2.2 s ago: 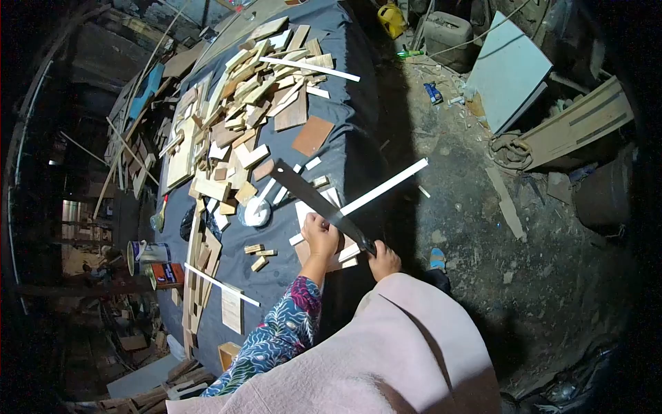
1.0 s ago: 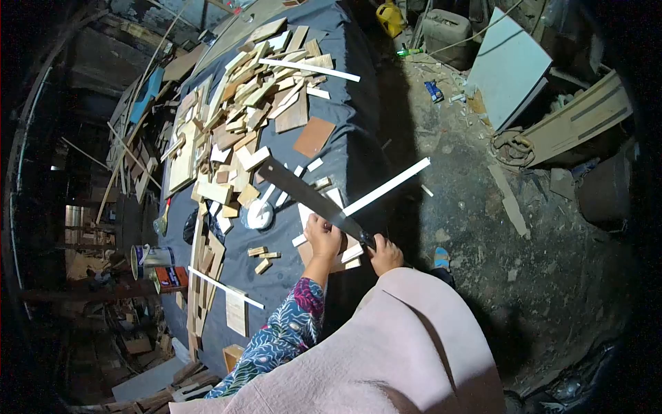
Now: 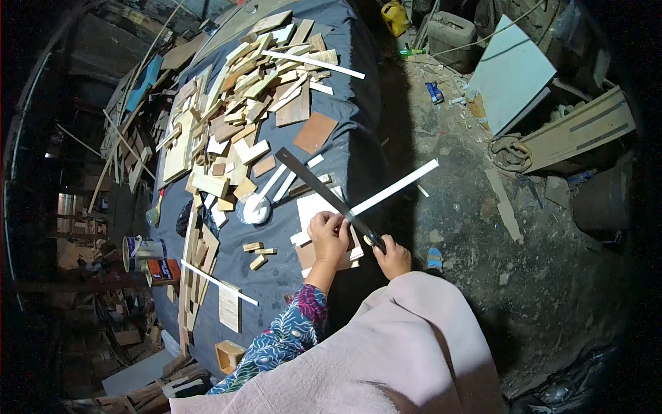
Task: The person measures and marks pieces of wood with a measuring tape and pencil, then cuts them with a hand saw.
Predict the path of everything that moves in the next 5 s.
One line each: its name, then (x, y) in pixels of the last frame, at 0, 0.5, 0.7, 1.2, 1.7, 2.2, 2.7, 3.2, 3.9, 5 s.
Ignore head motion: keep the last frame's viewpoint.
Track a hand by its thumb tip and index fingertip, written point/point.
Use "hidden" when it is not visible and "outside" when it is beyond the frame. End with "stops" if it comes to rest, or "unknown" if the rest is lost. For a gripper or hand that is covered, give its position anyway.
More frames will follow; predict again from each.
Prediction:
hand saw with black and orange handle: (337, 204) (332, 199) (342, 213) (333, 204) (336, 204) (338, 204) (342, 210) (324, 201) (330, 200) (378, 222)
long white wood strip: (375, 199) (374, 195) (376, 194) (375, 195) (371, 189) (370, 189) stops
right hand: (375, 248)/(383, 238) (369, 248)/(379, 240) (380, 257)/(389, 250) (370, 248)/(381, 240) (374, 248)/(383, 241) (372, 251)/(382, 242) (377, 254)/(387, 246) (366, 238)/(376, 227) (366, 241)/(376, 230) (391, 254)/(399, 253)

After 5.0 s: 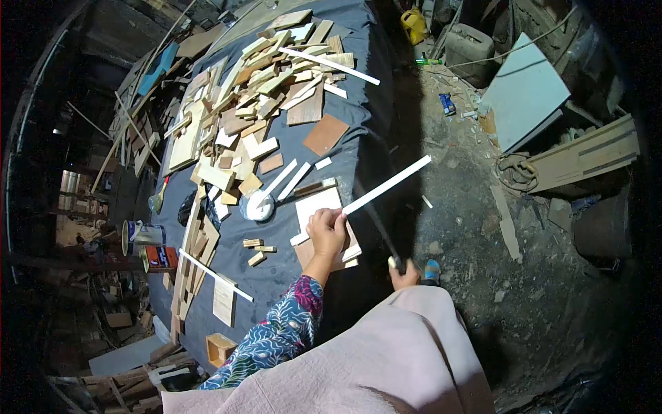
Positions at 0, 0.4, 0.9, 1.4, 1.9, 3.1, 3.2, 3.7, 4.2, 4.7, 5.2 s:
hand saw with black and orange handle: (381, 230) (435, 140) (413, 178) (447, 151) (389, 92) (398, 199) (400, 191) (336, 249) (317, 269) (307, 271) (305, 270)
long white wood strip: (371, 195) (368, 196) (360, 205) (371, 196) (351, 194) (335, 199) (324, 195) (330, 241) stops
left hand: (343, 217)/(340, 216) (343, 216)/(340, 214) (343, 216)/(339, 214) (343, 217)/(340, 213) (339, 216)/(336, 211) (329, 204)/(323, 199) (319, 201)/(312, 195) (317, 267)/(311, 263) (312, 268)/(310, 267) (308, 267)/(305, 265) (308, 264)/(305, 265)
right hand: (390, 263)/(398, 262) (407, 160)/(414, 173) (391, 186)/(392, 193) (415, 163)/(421, 173) (362, 153)/(367, 159) (408, 253)/(415, 254) (412, 253)/(417, 254) (376, 300)/(387, 290) (361, 312)/(374, 305) (349, 308)/(366, 304) (346, 306)/(363, 305)

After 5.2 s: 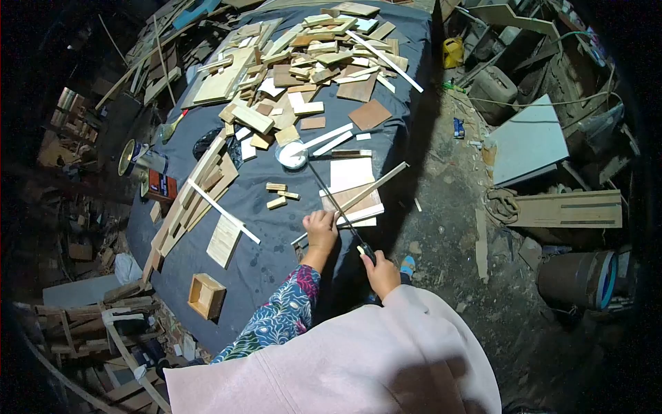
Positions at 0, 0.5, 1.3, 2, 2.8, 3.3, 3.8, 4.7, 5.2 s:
hand saw with black and orange handle: (342, 214) (345, 220) (346, 218) (376, 201) (335, 83) (315, 84) (323, 89) stops
long white wood strip: (361, 197) (362, 199) (361, 197) (363, 194) (353, 185) (353, 185) (340, 186) (325, 159) (325, 159)
short pale wood strip: hidden hidden hidden (283, 245) (293, 216) (311, 211) (310, 238) (284, 241) (284, 241)
brown plywood panel: (352, 202) (352, 202) (352, 202) (352, 202) (352, 202) (352, 202) (352, 202) (345, 197) (326, 190)
short white wood strip: (361, 214) (361, 214) (361, 214) (361, 214) (361, 214) (361, 214) (361, 214) (345, 211) (330, 206)
left hand: (336, 214)/(334, 214) (338, 218)/(336, 217) (334, 214)/(331, 212) (336, 219)/(330, 207) (324, 209)/(310, 198) (329, 224)/(318, 226) (305, 225)/(292, 233) (333, 210)/(332, 219) (301, 205)/(308, 193)
right hand: (365, 256)/(377, 261) (367, 257)/(380, 261) (370, 261)/(382, 264) (398, 260)/(406, 257) (370, 93)/(374, 83) (348, 93)/(344, 83) (353, 187)/(351, 180) (352, 189)/(357, 178) (344, 190)/(336, 187)

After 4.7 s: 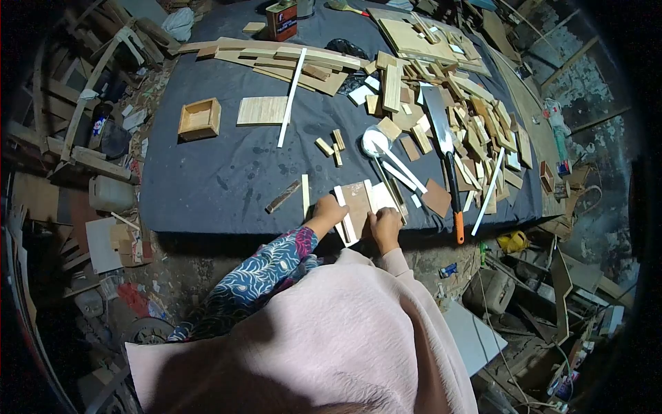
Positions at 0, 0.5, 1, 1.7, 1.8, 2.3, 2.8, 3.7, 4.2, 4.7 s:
brown plywood panel: (357, 207) (360, 192) (361, 200) (361, 203) (359, 202) (360, 203) (369, 204) (352, 195) (350, 200) (349, 201)
short white wood strip: (345, 214) (348, 203) (349, 204) (352, 205) (346, 202) (348, 204) (360, 210) (349, 213) (347, 218) (341, 210)
left hand: (345, 206)/(335, 208) (338, 177)/(352, 179) (334, 169)/(354, 180) (335, 176)/(345, 188) (339, 184)/(344, 186) (340, 177)/(340, 177) (350, 200)/(357, 194) (349, 216)/(349, 208) (343, 221)/(346, 214) (317, 194)/(319, 188)
right hand: (370, 214)/(381, 214) (373, 216)/(374, 210) (374, 222)/(381, 217) (384, 227)/(383, 217) (381, 230)/(378, 219) (383, 228)/(381, 218) (390, 225)/(389, 217) (365, 222)/(369, 212) (359, 228)/(363, 222) (362, 223)/(364, 220)

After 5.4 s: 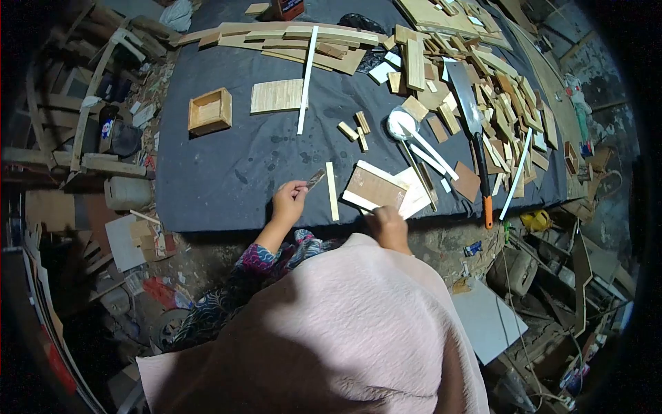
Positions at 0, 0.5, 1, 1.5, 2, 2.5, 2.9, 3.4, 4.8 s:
short pale wood strip: (332, 190) (330, 191) (346, 188) (398, 166) (394, 165) (394, 171) (393, 172) (392, 172) (389, 175)
short white wood strip: (364, 203) (373, 208) (373, 208) (373, 208) (373, 208) (373, 208) (373, 208) (375, 209) (378, 210)
flat dark metal blade: (311, 182) (309, 186) (318, 182) (361, 152) (357, 155) (358, 158) (359, 161) (361, 164) (312, 187)
left hand: (304, 189)/(303, 184) (292, 198)/(293, 193) (312, 191)/(313, 183) (364, 161)/(362, 152) (362, 160)/(360, 157) (365, 172)/(366, 163) (365, 172)/(368, 163) (365, 172)/(366, 162) (353, 204)/(356, 197)
right hand: (369, 219)/(377, 215) (331, 220)/(341, 219) (350, 216)/(354, 218) (412, 188)/(411, 185) (409, 186)/(412, 185) (410, 190)/(415, 184) (412, 191)/(419, 182) (395, 220)/(399, 211) (401, 222)/(405, 213)

